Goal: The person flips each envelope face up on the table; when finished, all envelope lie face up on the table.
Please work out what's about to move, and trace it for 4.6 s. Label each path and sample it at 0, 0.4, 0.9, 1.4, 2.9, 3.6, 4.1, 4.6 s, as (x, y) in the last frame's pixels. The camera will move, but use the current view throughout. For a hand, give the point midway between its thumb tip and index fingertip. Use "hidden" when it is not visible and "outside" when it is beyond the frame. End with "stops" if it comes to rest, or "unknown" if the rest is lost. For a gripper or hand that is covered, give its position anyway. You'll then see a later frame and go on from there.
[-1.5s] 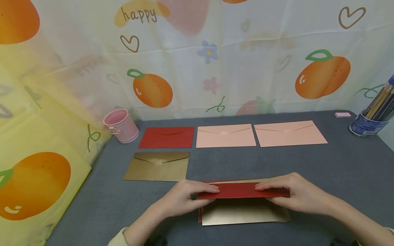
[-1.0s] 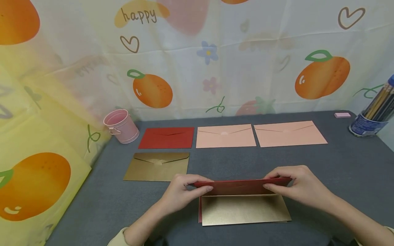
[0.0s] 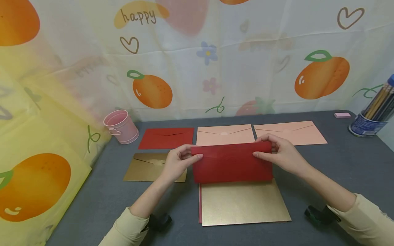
left hand: (197, 152) (197, 145) (196, 152) (197, 154) (207, 199) (209, 209) (212, 214) (212, 216)
right hand: (251, 149) (243, 142) (242, 149) (242, 152) (261, 185) (264, 206) (263, 208) (263, 209)

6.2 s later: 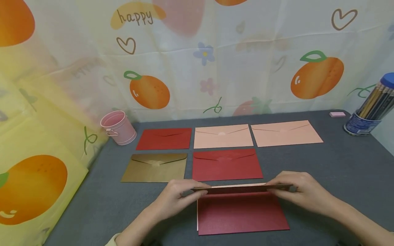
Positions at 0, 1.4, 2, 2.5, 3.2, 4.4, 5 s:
gold envelope: (243, 189) (247, 179) (285, 161) (302, 161) stops
red envelope: (242, 211) (242, 211) (242, 211) (242, 211) (242, 211) (240, 209) (242, 202)
left hand: (204, 191) (205, 185) (242, 161) (260, 162) (257, 170) (221, 215) (217, 209)
right hand: (264, 190) (277, 182) (312, 162) (334, 159) (315, 160) (252, 210) (259, 205)

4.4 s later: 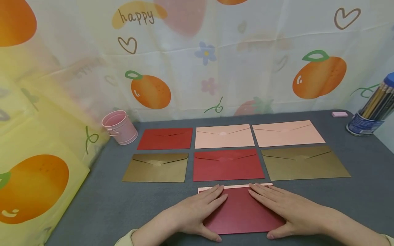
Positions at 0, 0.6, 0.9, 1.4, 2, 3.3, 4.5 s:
red envelope: (241, 210) (243, 203) (240, 196) (238, 194) (214, 191) (144, 207) (137, 205)
left hand: (221, 215) (218, 209) (209, 200) (203, 191) (181, 181) (118, 190) (201, 192)
right hand: (253, 211) (260, 205) (263, 198) (260, 194) (237, 184) (170, 194) (224, 190)

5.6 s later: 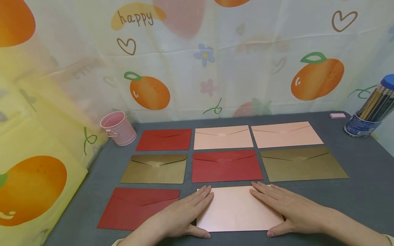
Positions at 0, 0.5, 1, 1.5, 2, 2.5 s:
pale pink envelope: (238, 208) (238, 208) (238, 204) (239, 196) (234, 193) hidden
left hand: (209, 212) (209, 214) (207, 213) (201, 201) (198, 188) unknown
right hand: (253, 208) (253, 210) (255, 208) (257, 198) (256, 189) unknown

